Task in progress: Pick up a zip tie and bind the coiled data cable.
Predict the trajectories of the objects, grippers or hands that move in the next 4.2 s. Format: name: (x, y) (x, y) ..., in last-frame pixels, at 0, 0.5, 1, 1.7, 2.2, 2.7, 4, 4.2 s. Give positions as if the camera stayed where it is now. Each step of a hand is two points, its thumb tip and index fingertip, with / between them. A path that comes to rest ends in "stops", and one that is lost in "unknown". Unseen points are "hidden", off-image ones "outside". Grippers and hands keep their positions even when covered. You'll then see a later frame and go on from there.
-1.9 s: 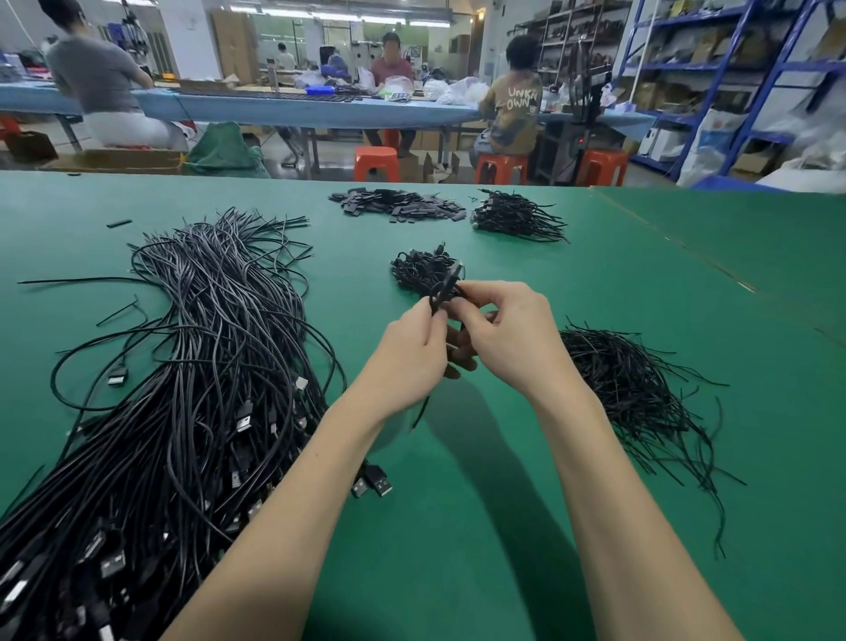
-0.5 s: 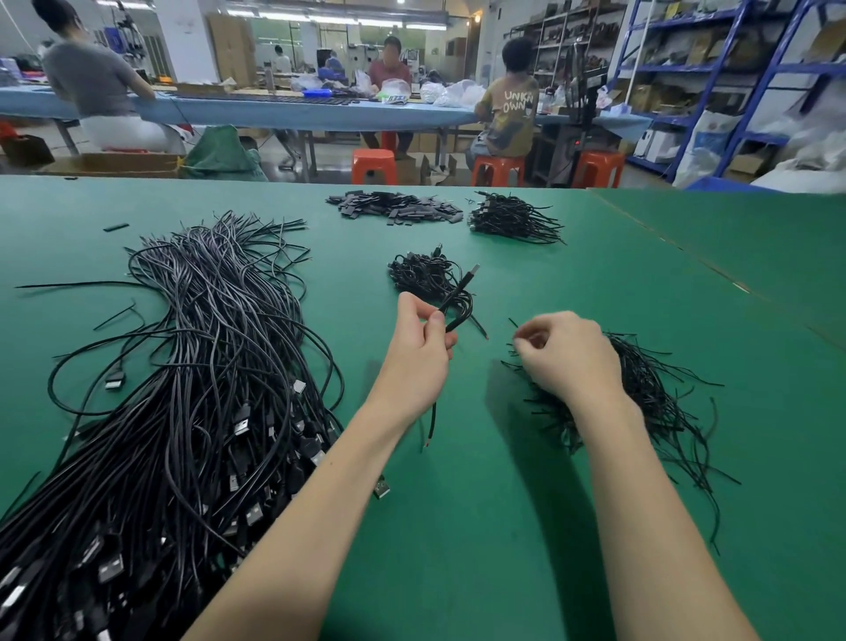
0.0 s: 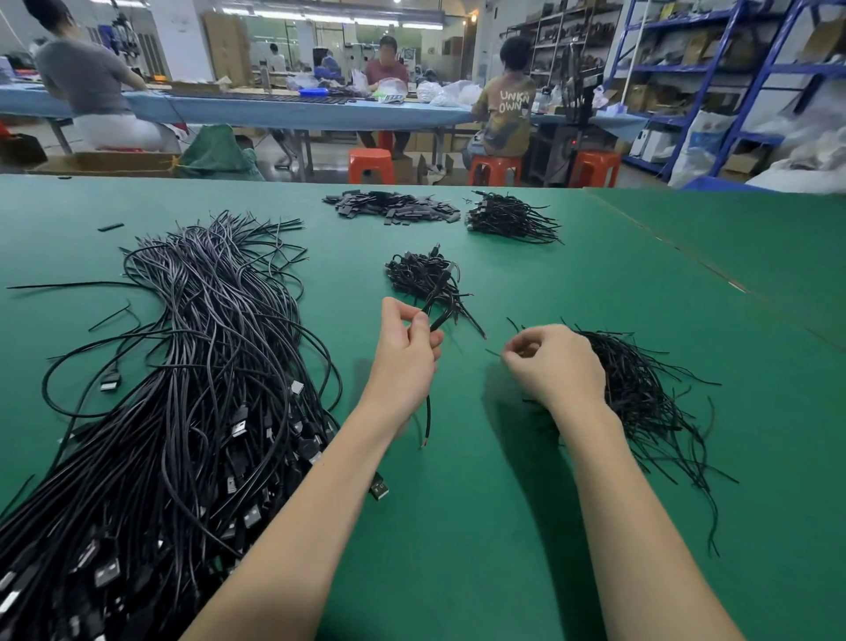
black USB data cable: (435, 320) (438, 332) (438, 334) (428, 322) (452, 326) (482, 334) (415, 314) (431, 317)
black twist tie: (498, 353) (429, 312) (432, 316) (440, 322) (465, 323) (478, 330) (423, 293) (434, 293)
left hand: (419, 313)/(422, 320) (429, 318)/(432, 323) (427, 316)/(428, 321) (413, 304)/(415, 316) (448, 317)/(454, 325) (479, 342)/(473, 347) (429, 311)/(427, 298) (425, 294)/(437, 288)
right hand: (510, 350)/(505, 352) (432, 308)/(432, 310) (445, 324)/(417, 310) (446, 320)/(452, 328) (468, 321)/(461, 333) (459, 312)/(465, 313) (432, 294)/(428, 298) (442, 294)/(440, 295)

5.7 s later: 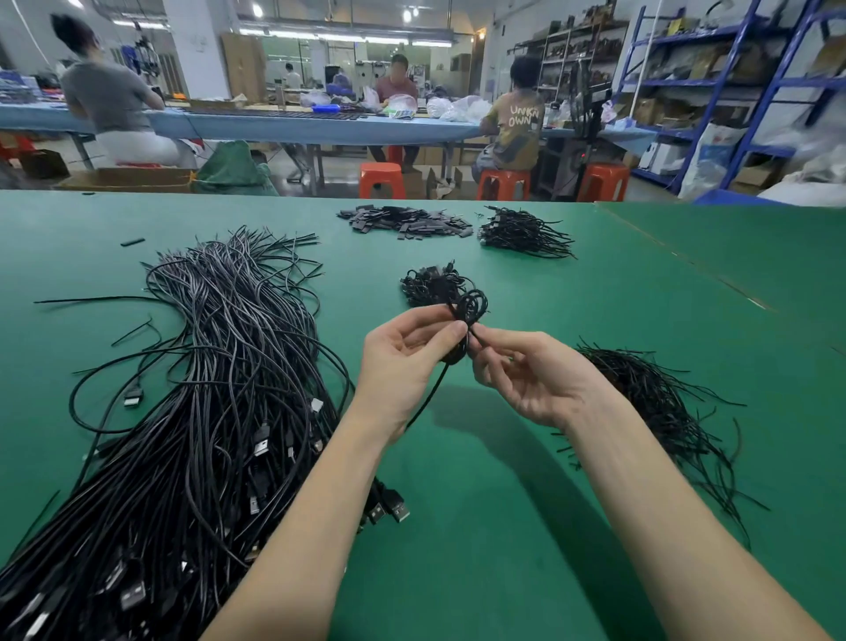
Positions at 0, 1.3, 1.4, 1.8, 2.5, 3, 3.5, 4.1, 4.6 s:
black USB data cable: (463, 326) (447, 332) (448, 333) (456, 338) (457, 340) (449, 339) (459, 343) stops
left hand: (461, 330)/(455, 312) (449, 324)/(443, 313) (449, 323)/(444, 312) (459, 330)/(450, 319) (457, 335)/(453, 326) (453, 332)/(448, 324) (468, 335)/(459, 327) (455, 336)/(451, 331) (460, 340)/(448, 326)
right hand: (473, 329)/(469, 333) (467, 338)/(475, 317) (469, 336)/(472, 330) (471, 337)/(470, 350) (471, 340)/(474, 344) (473, 341)/(483, 327) (470, 349)/(472, 354) (466, 349)/(471, 345) (467, 343)/(471, 345)

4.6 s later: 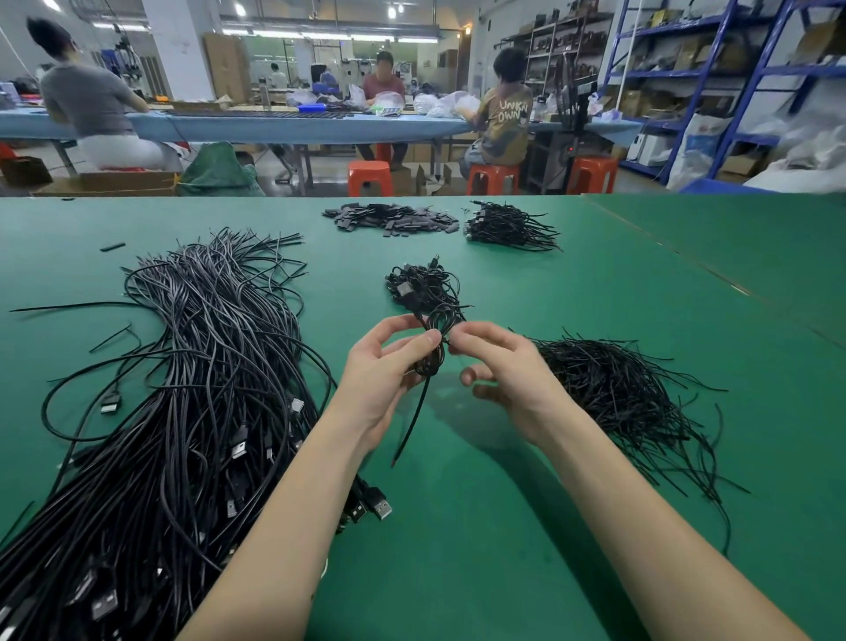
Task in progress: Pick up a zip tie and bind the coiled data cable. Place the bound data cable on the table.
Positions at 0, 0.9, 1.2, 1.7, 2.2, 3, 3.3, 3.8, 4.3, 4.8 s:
black USB data cable: (432, 342) (438, 339) (425, 340) (421, 288) (418, 281) (429, 288) hidden hidden hidden hidden
black twist tie: (444, 340) (445, 334) (427, 342) hidden hidden hidden hidden hidden hidden hidden
black USB data cable: hidden hidden hidden hidden hidden hidden hidden (326, 399) (359, 343) (471, 389)
left hand: (439, 335)/(427, 321) (439, 331)/(435, 322) (418, 338)/(425, 327) (395, 346)/(395, 349) (398, 351)/(403, 354) (411, 338)/(410, 347) (368, 356)/(382, 372) (326, 349)/(343, 361) (328, 351)/(347, 353) (465, 383)/(483, 403)
right hand: (446, 338)/(450, 340) (447, 332)/(445, 339) (425, 363)/(432, 342) (414, 308)/(412, 303) (407, 317)/(411, 290) (423, 350)/(415, 346) (378, 382)/(380, 389) (334, 433)/(332, 429) (367, 383)/(394, 387) (422, 269)/(432, 311)

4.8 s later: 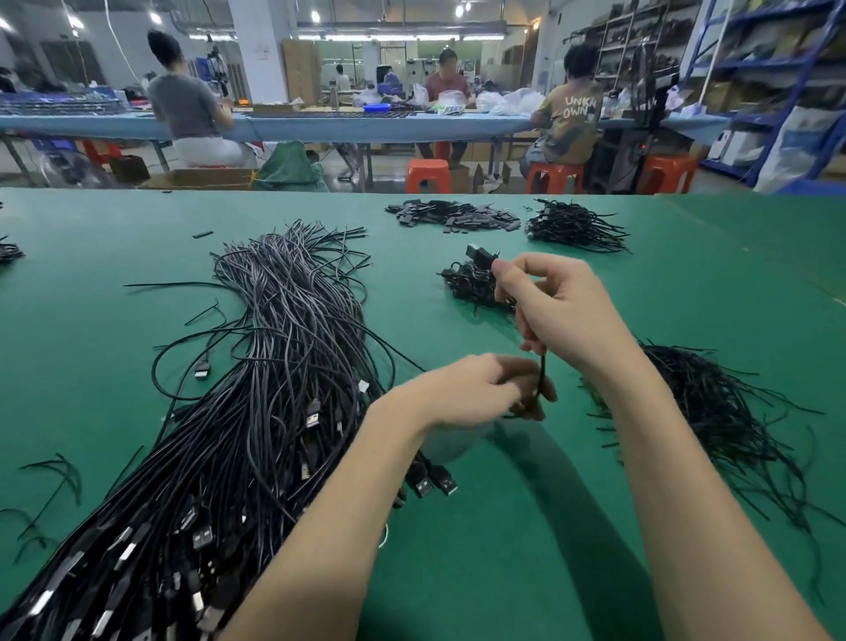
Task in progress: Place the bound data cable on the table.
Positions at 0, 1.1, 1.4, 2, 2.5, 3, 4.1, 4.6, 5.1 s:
black USB data cable: (539, 383) (547, 406) (512, 376) (475, 322) (453, 325) (471, 342) (482, 365) (462, 317) (469, 313)
left hand: (532, 377)/(549, 399) (472, 269)/(511, 259) (475, 268)/(524, 275) (457, 275)/(495, 286) (441, 263)/(485, 278) (483, 303)/(510, 338) (497, 329)/(519, 366) (452, 279)/(487, 297) (450, 276)/(468, 289)
right hand: (498, 259)/(504, 301) (504, 374)/(491, 403) (505, 385)/(506, 407) (495, 307)/(497, 304) (506, 349)/(525, 353) (515, 290)/(512, 290) (520, 331)/(510, 320) (469, 335)/(459, 333) (501, 362)/(494, 356)

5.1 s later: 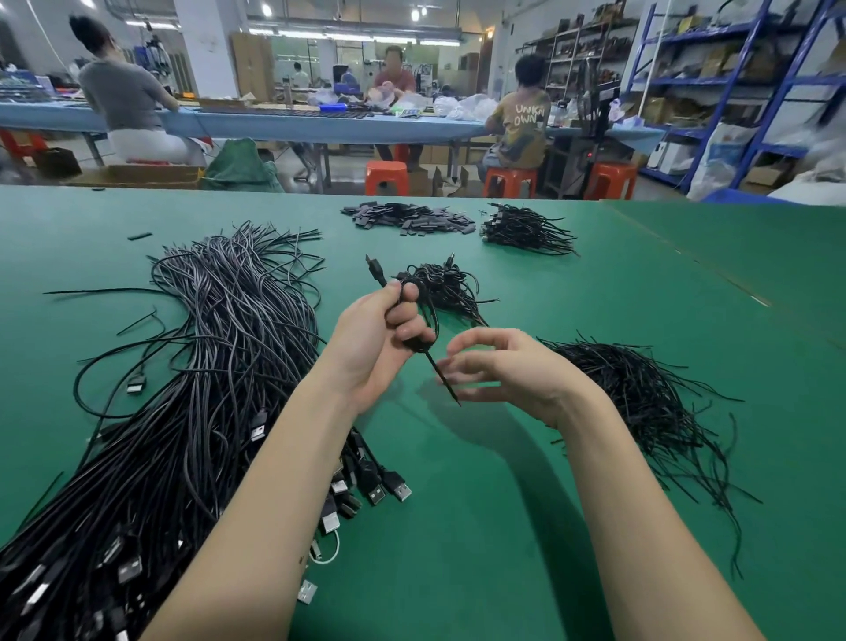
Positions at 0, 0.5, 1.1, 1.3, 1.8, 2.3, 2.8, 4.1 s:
black USB data cable: (418, 317) (440, 330) (434, 317) (451, 325) (459, 325) (449, 332) (458, 334) (464, 338)
left hand: (398, 281)/(415, 294) (429, 306)/(437, 323) (433, 324)/(440, 333) (443, 339)/(457, 334) (444, 321)/(444, 329) (440, 329)/(436, 330) (447, 332)/(444, 332) (456, 336)/(452, 339)
right hand: (450, 365)/(444, 359) (445, 320)/(446, 313) (436, 305)/(435, 300) (435, 300)/(442, 295) (475, 286)/(468, 302) (542, 385)/(538, 383) (551, 376)/(557, 355) (554, 341)/(544, 332)

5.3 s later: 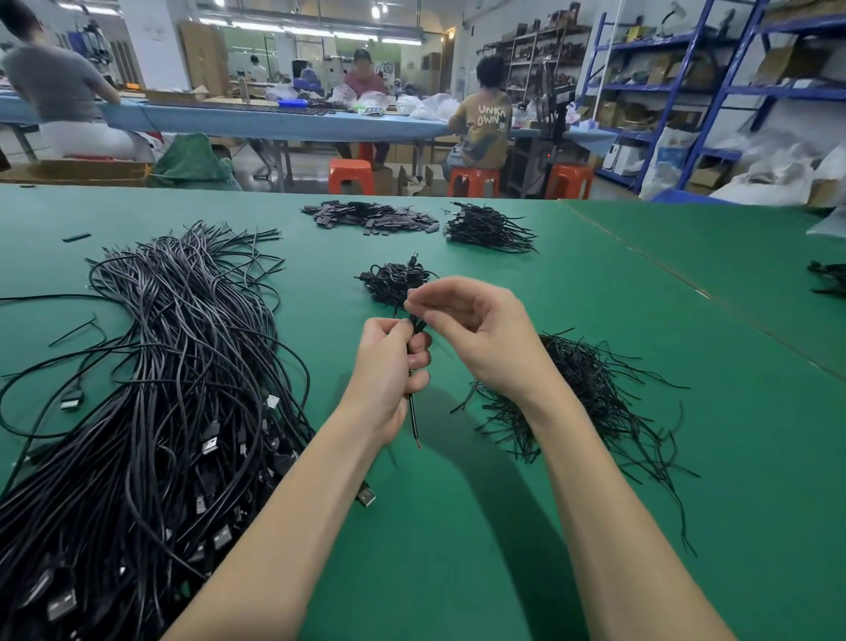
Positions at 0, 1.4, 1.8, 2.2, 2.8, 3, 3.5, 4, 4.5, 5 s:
black USB data cable: (412, 337) (439, 331) (458, 336) (430, 324) (401, 331) (403, 328) (419, 326) (410, 332) (417, 335) (405, 343)
black twist tie: (406, 309) (456, 321) (449, 329) (436, 318) (417, 310) (416, 307) (430, 319) (428, 325) (429, 331) (414, 337)
left hand: (406, 327)/(405, 325) (441, 314)/(425, 333) (457, 343)/(439, 354) (435, 327)/(427, 324) (419, 326)/(413, 319) (421, 328)/(415, 321) (425, 322)/(410, 305) (418, 323)/(406, 311) (428, 333)/(411, 318) (414, 332)/(403, 331)
right hand: (435, 315)/(417, 302) (454, 327)/(451, 298) (435, 324)/(435, 292) (438, 320)/(450, 299) (422, 312)/(426, 308) (423, 310)/(424, 310) (428, 327)/(444, 317) (437, 332)/(432, 314) (421, 336)/(430, 344) (418, 347)/(418, 335)

